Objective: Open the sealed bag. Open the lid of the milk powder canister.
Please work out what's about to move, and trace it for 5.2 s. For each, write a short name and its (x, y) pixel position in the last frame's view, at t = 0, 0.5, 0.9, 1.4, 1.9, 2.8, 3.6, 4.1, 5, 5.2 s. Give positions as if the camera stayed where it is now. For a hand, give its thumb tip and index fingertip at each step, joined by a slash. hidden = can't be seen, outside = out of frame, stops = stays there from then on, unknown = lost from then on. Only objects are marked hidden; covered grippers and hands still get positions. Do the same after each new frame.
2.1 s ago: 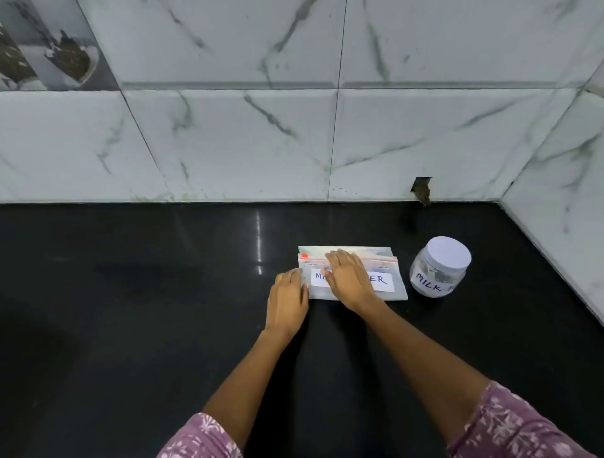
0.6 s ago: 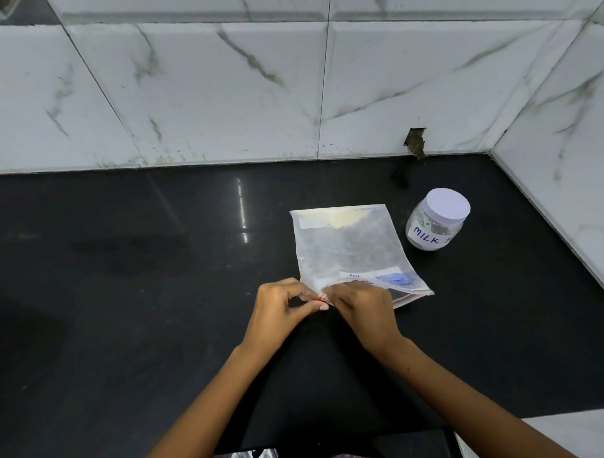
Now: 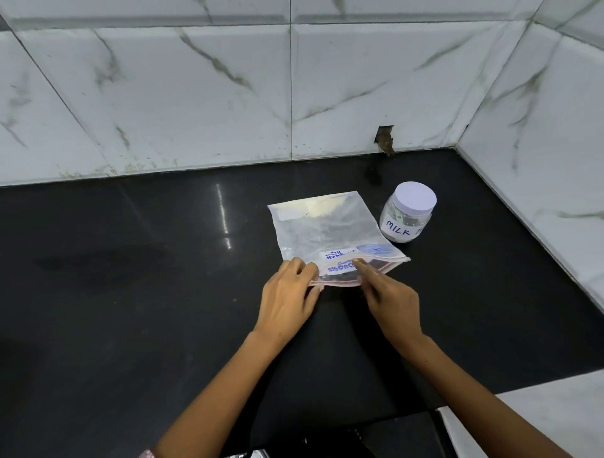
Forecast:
clear zip bag with red slider: (332, 238) (332, 231) (331, 236) (346, 239) (374, 245) stops
clear milk powder canister: (405, 217) (405, 217) (405, 217) (405, 217) (417, 214) (432, 243) (431, 249) (437, 248) (451, 234) (392, 225)
round white canister lid: (414, 197) (414, 197) (414, 197) (414, 197) (425, 191) (434, 222) (433, 231) (448, 224) (465, 288) (460, 292)
left hand: (316, 284)/(312, 282) (322, 272)/(327, 269) (314, 272)/(327, 245) (365, 290)/(367, 274) (438, 234)/(408, 206) (455, 244)/(424, 221) (449, 253)/(422, 223) (456, 256)/(422, 223) (468, 253)/(434, 219) (409, 246)/(367, 211)
right hand: (363, 281)/(357, 259) (365, 273)/(363, 265) (386, 257)/(390, 247) (408, 258)/(417, 249) (410, 203)/(422, 186) (437, 241)/(419, 208) (433, 252)/(420, 218) (454, 245)/(429, 215) (453, 271)/(471, 242) (402, 254)/(408, 223)

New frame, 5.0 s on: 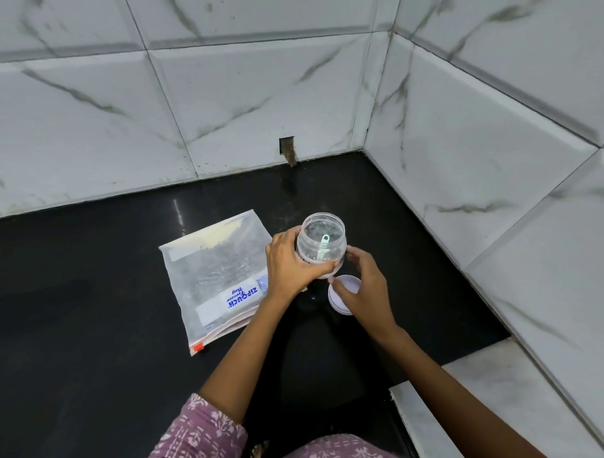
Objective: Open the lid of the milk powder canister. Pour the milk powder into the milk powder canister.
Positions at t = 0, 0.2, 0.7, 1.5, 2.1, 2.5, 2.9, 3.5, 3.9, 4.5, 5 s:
clear zip bag with red slider: (224, 278) (224, 278) (224, 278) (224, 278) (208, 276) (201, 263) (200, 229) (241, 247) (236, 240) (227, 222) (227, 250)
clear milk powder canister: (321, 245) (251, 246) (93, 336) (115, 331) stops
left hand: (339, 261)/(312, 230) (270, 265)/(235, 233) (125, 354)/(74, 327) (150, 353)/(122, 335) (218, 324)/(220, 317) (215, 295)/(214, 294) (174, 202)/(194, 196) (242, 217)/(233, 212) (251, 181)/(262, 181) (157, 170)/(163, 167) (145, 219)/(145, 216)
right hand: (329, 280)/(344, 249) (274, 271)/(277, 240) (138, 342)/(125, 311) (237, 317)/(224, 306) (250, 323)/(246, 321) (251, 288)/(249, 286) (246, 191)/(244, 191) (233, 176)/(234, 180) (287, 207)/(284, 204) (305, 196)/(304, 194) (298, 227)/(303, 215)

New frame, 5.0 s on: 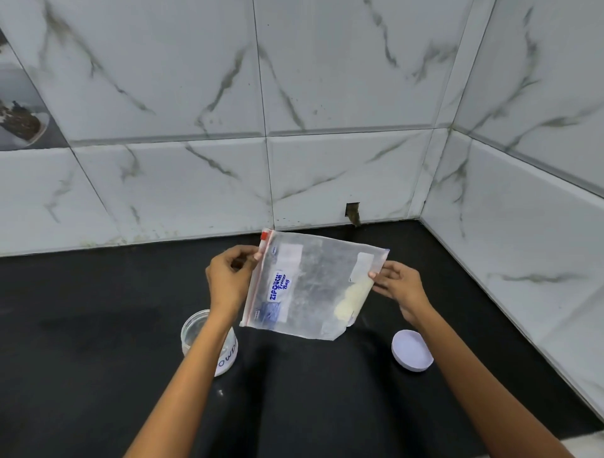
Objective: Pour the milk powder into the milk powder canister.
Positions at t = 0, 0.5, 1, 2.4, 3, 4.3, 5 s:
clear zip bag with red slider: (313, 285) (309, 281) (309, 279) (256, 247) (225, 249) (214, 247) (215, 250)
left hand: (259, 252)/(262, 249) (248, 267)/(251, 266) (248, 266)/(249, 264) (152, 261)/(150, 258) (131, 282)/(128, 281) (158, 328)/(172, 316) (155, 329)/(167, 318)
right hand: (369, 276)/(373, 266) (371, 252)/(374, 245) (350, 301)/(350, 286) (330, 280)/(331, 272) (297, 267)/(301, 259) (303, 270)/(294, 249) (307, 268)/(305, 256)

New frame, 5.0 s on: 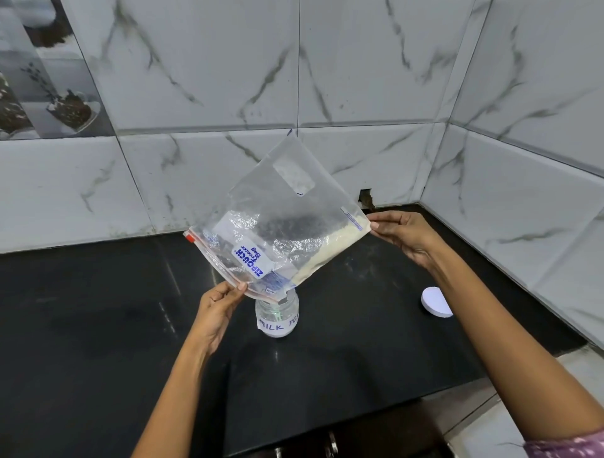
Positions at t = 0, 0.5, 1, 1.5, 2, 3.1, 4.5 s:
clear zip bag with red slider: (280, 221) (273, 220) (266, 220) (258, 217) (260, 219) (254, 225) (257, 223)
left hand: (244, 286)/(252, 277) (250, 288)/(257, 276) (249, 289)/(255, 277) (252, 294)/(256, 282) (255, 294)/(257, 287) (255, 295)/(256, 293) (252, 294)/(251, 289)
right hand: (373, 227)/(368, 218) (366, 208)/(367, 203) (351, 200)/(351, 194) (346, 187)/(345, 182) (349, 186)/(348, 182) (336, 195)/(340, 185) (317, 241)/(319, 236)

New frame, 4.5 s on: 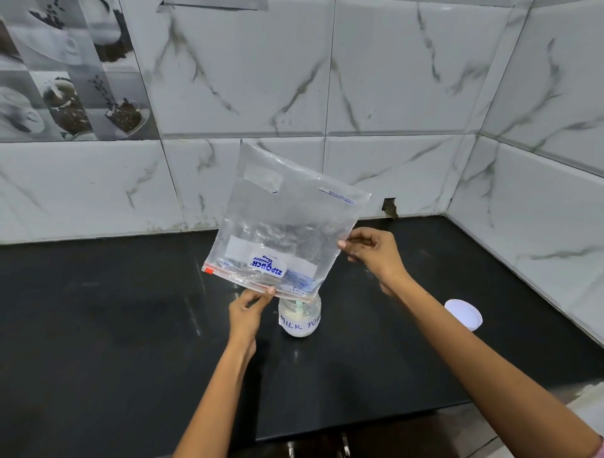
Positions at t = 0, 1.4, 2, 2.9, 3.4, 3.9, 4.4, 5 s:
clear zip bag with red slider: (283, 223) (271, 226) (268, 229) (262, 275) (280, 222) (268, 238) (262, 254) (266, 246)
left hand: (274, 290)/(274, 286) (275, 292)/(272, 286) (275, 287)/(280, 280) (282, 294)/(281, 289) (279, 283)/(281, 274) (278, 288)/(279, 282) (278, 285)/(280, 286) (271, 285)/(273, 281)
right hand: (339, 243)/(342, 238) (314, 262)/(317, 258) (321, 262)/(323, 258) (313, 282)/(307, 246) (324, 220)/(325, 227) (319, 225)/(320, 234) (314, 234)/(308, 234) (316, 222)/(321, 233)

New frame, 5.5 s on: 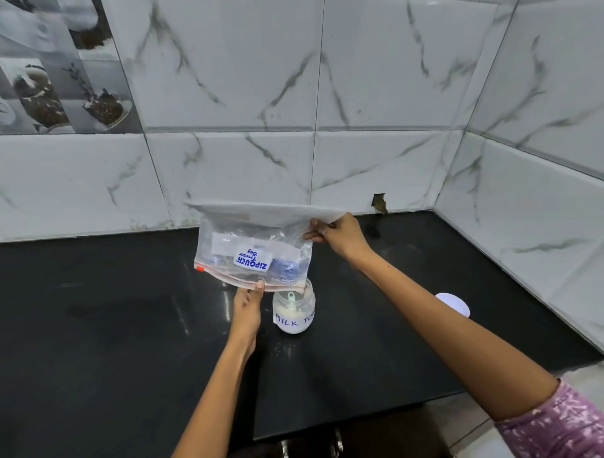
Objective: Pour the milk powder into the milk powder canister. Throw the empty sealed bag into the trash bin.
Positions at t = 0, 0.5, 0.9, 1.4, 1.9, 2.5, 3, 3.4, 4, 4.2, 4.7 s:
clear zip bag with red slider: (257, 244) (265, 240) (259, 250) (262, 244) (276, 221) (282, 242) (286, 304) outside outside outside outside
left hand: (263, 281)/(260, 273) (264, 284)/(271, 291) (269, 284)/(264, 296) (274, 287)/(270, 290) (267, 278)/(266, 281) (280, 251)/(264, 250) (286, 304)/(268, 307) outside outside outside outside
right hand: (315, 223)/(310, 224) (320, 222)/(315, 223) (320, 236)/(316, 237) (325, 227)/(319, 226) (334, 223)/(332, 225) (317, 295)/(315, 253) (332, 342)/(342, 363) outside outside outside outside

